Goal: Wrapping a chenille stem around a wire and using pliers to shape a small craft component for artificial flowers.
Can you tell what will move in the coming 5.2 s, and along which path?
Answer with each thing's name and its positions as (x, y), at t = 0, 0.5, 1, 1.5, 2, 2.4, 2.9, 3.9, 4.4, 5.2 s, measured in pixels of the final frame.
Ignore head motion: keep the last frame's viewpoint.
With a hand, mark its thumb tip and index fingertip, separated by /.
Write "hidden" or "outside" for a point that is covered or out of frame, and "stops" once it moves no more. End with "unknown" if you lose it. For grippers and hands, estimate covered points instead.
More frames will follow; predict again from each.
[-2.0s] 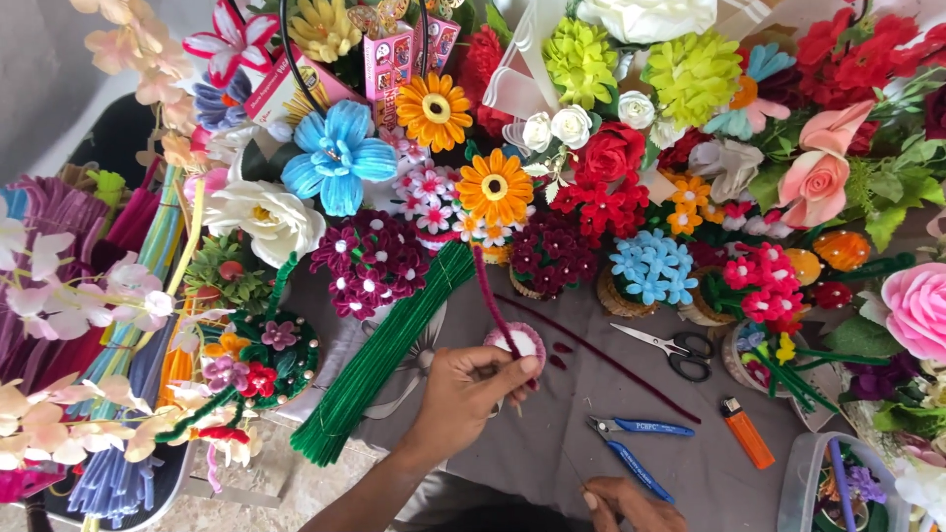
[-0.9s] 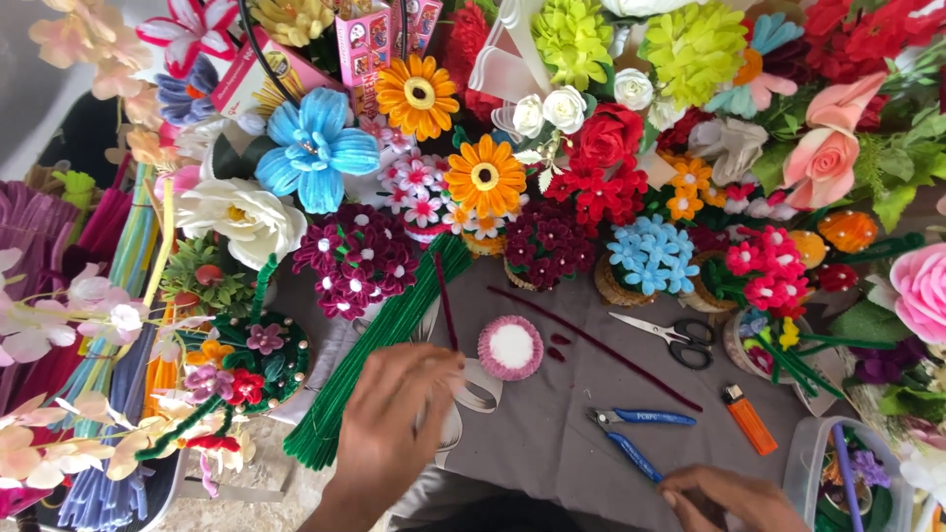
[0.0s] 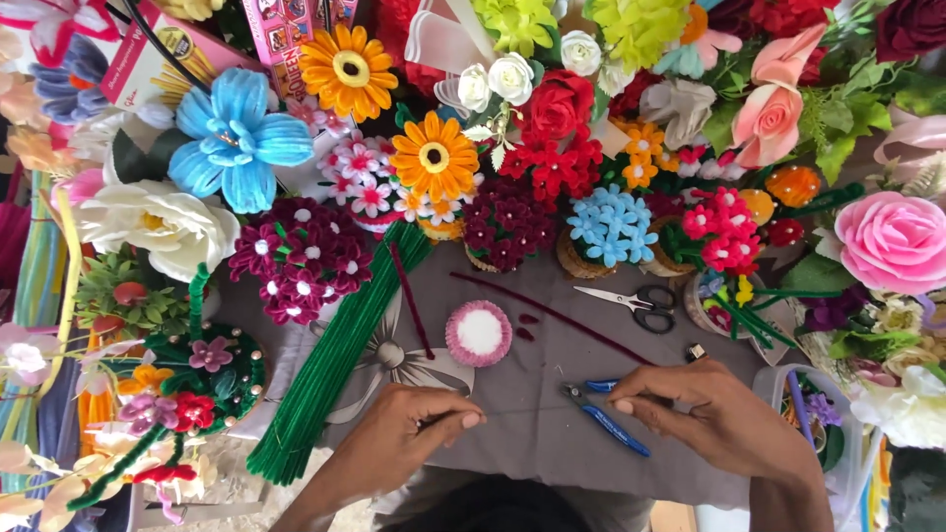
long maroon chenille stem: (562, 316) (562, 316) (562, 316) (517, 296) (565, 320) (590, 372) (602, 370) (685, 318) (654, 344) (638, 353)
thin floral wire: (547, 409) (530, 401) (499, 316) (520, 321) (508, 254) (520, 324) (571, 329) (631, 328) (580, 362) (561, 364)
left hand: (477, 415)/(486, 423) (451, 422)/(458, 440) (422, 400)/(446, 404) (442, 391)/(466, 397) (439, 349)/(468, 356) (532, 316)/(551, 330) (592, 319)/(611, 327) (599, 341)/(607, 346) (589, 333)/(598, 335) (586, 322)/(594, 322)
right hand: (629, 407)/(606, 407) (616, 355)/(587, 359) (529, 305)/(534, 303) (528, 307)/(532, 299) (575, 333)/(580, 326) (599, 385)/(613, 383) (595, 381)/(590, 372) (659, 331)/(648, 320) (626, 357)/(623, 344) (614, 359)/(612, 351)

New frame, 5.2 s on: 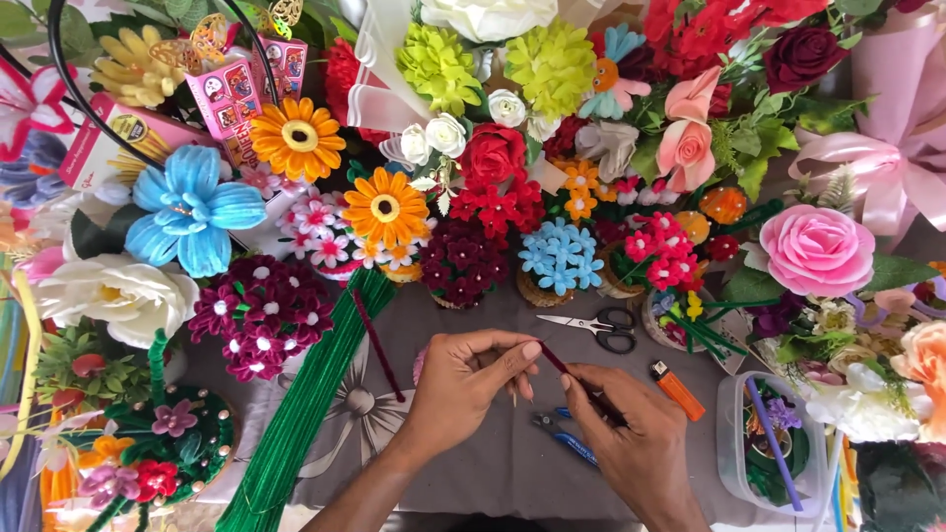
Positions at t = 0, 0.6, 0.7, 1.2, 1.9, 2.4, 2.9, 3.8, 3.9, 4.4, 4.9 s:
long maroon chenille stem: (569, 375) (565, 382) (566, 385) (556, 378) (544, 388) (547, 397) (557, 372) (552, 388) (550, 382) (561, 368) (559, 337)
left hand: (535, 349)/(545, 349) (528, 354)/(535, 359) (525, 358)/(531, 364) (511, 387)/(513, 398) (525, 427)/(518, 437) (504, 359)/(509, 367) (503, 362)/(500, 381) (485, 343)/(491, 356) (495, 355)/(501, 364) (492, 353)/(495, 365) (518, 396)/(520, 403)
right hand: (567, 382)/(565, 374) (560, 390)/(557, 374) (559, 391)/(555, 372) (573, 387)/(561, 363) (559, 396)/(544, 379) (565, 413)/(548, 400) (575, 382)/(562, 380) (576, 412)/(567, 417) (565, 397)/(560, 405) (587, 379)/(577, 380) (585, 335)/(570, 338)

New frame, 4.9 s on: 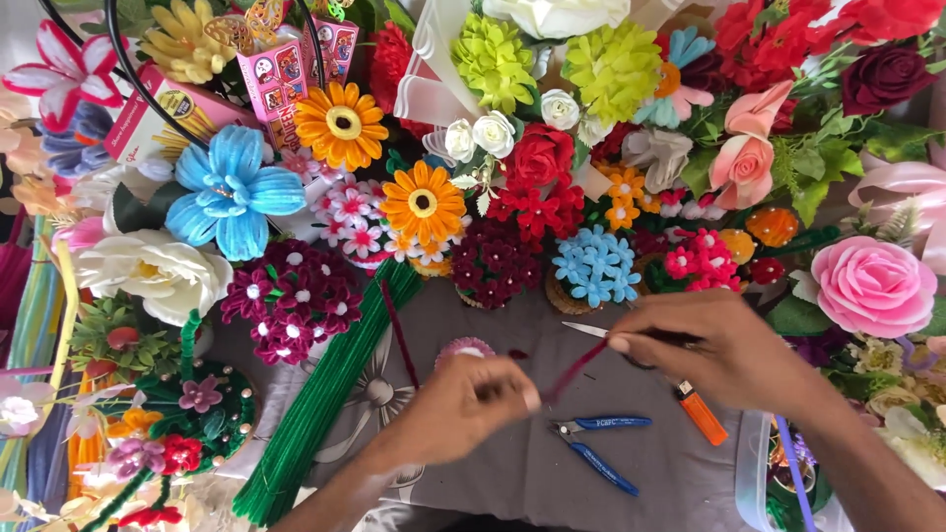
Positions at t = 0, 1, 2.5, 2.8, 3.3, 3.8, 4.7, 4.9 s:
long maroon chenille stem: (590, 355) (593, 377) (586, 397) (578, 405) (578, 386) (590, 367) (584, 352) (578, 351)
left hand: (541, 410)/(542, 416) (516, 353)/(521, 363) (522, 378)/(522, 392) (529, 399)/(530, 401) (516, 368)/(520, 379) (539, 392)/(545, 380) (569, 372)/(569, 349) (565, 370)/(567, 345)
right hand: (620, 358)/(602, 357) (623, 404)/(608, 396) (620, 426)/(606, 418) (598, 415)/(586, 416) (615, 428)/(600, 420) (625, 385)/(599, 383) (603, 373)/(583, 356) (600, 374)/(581, 354)

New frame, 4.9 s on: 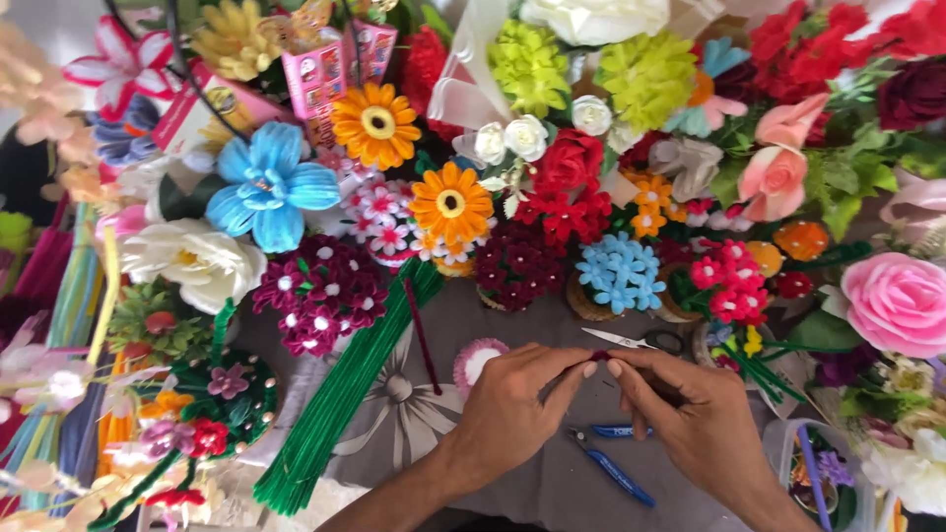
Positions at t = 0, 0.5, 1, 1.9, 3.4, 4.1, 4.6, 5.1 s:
long maroon chenille stem: (602, 356) (600, 352) (611, 413) (621, 400) (616, 381) (619, 394) (617, 370) (630, 378)
left hand: (589, 374)/(591, 349) (578, 351)/(585, 351) (587, 436)/(590, 449) (585, 431)/(586, 443) (564, 403)/(563, 417) (567, 412)/(564, 431) (589, 407)/(608, 396) (597, 384)/(605, 375)
right hand: (623, 380)/(604, 360) (622, 381)/(601, 363) (631, 388)/(612, 389) (650, 393)/(628, 391) (662, 391)/(638, 388) (666, 401)/(643, 392) (665, 400)/(642, 397) (679, 416)/(653, 413)

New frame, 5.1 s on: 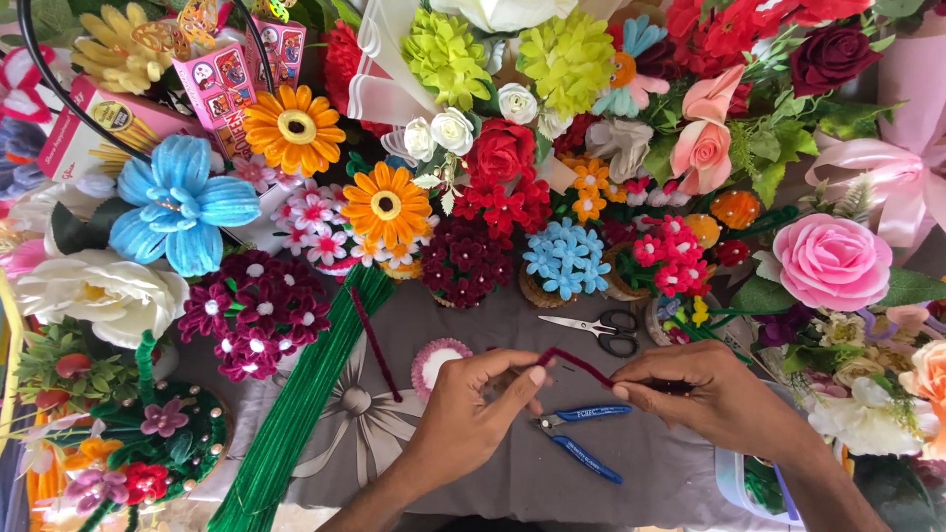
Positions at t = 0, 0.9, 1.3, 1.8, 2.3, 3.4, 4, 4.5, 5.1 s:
long maroon chenille stem: (576, 364) (577, 373) (583, 389) (566, 369) (564, 369) (580, 405) (561, 350) (579, 362) (577, 383)
left hand: (543, 375)/(553, 364) (541, 361)/(547, 383) (559, 426)/(556, 447) (530, 364)/(540, 382) (520, 362)/(522, 384) (543, 432)/(543, 448) (535, 383)/(551, 382) (546, 363)/(554, 366) (550, 383)/(559, 398)
right hand: (625, 395)/(602, 395) (613, 399)/(590, 395) (612, 358)/(594, 360) (598, 395)/(586, 398) (611, 404)/(591, 399) (601, 368)/(585, 370) (618, 383)/(595, 377) (633, 401)/(606, 387) (601, 376)/(582, 378)

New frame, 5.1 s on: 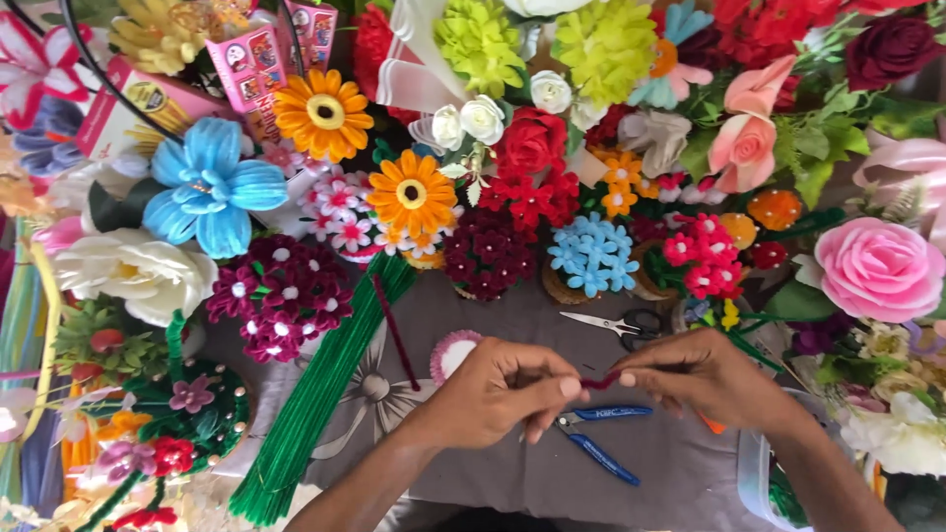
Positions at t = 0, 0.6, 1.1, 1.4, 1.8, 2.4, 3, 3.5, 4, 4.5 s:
long maroon chenille stem: (600, 384) (589, 372) (606, 406) (584, 370) (603, 401) (608, 417) (589, 372) (589, 350) (598, 354) (602, 371)
left hand: (573, 383)/(582, 398) (555, 374)/(556, 392) (579, 439)/(586, 456) (550, 371)/(552, 390) (571, 439)/(573, 454) (569, 431)/(578, 444) (552, 382)/(559, 396) (576, 373)/(586, 366) (574, 355)/(576, 363) (581, 370)/(587, 388)
right hand: (625, 378)/(604, 379) (639, 416)/(617, 392) (632, 369)/(612, 367) (645, 419)/(623, 405) (632, 374)/(611, 370) (626, 387)/(609, 385) (635, 399)/(615, 394) (664, 396)/(639, 381) (662, 406)/(635, 387) (645, 388)/(624, 386)

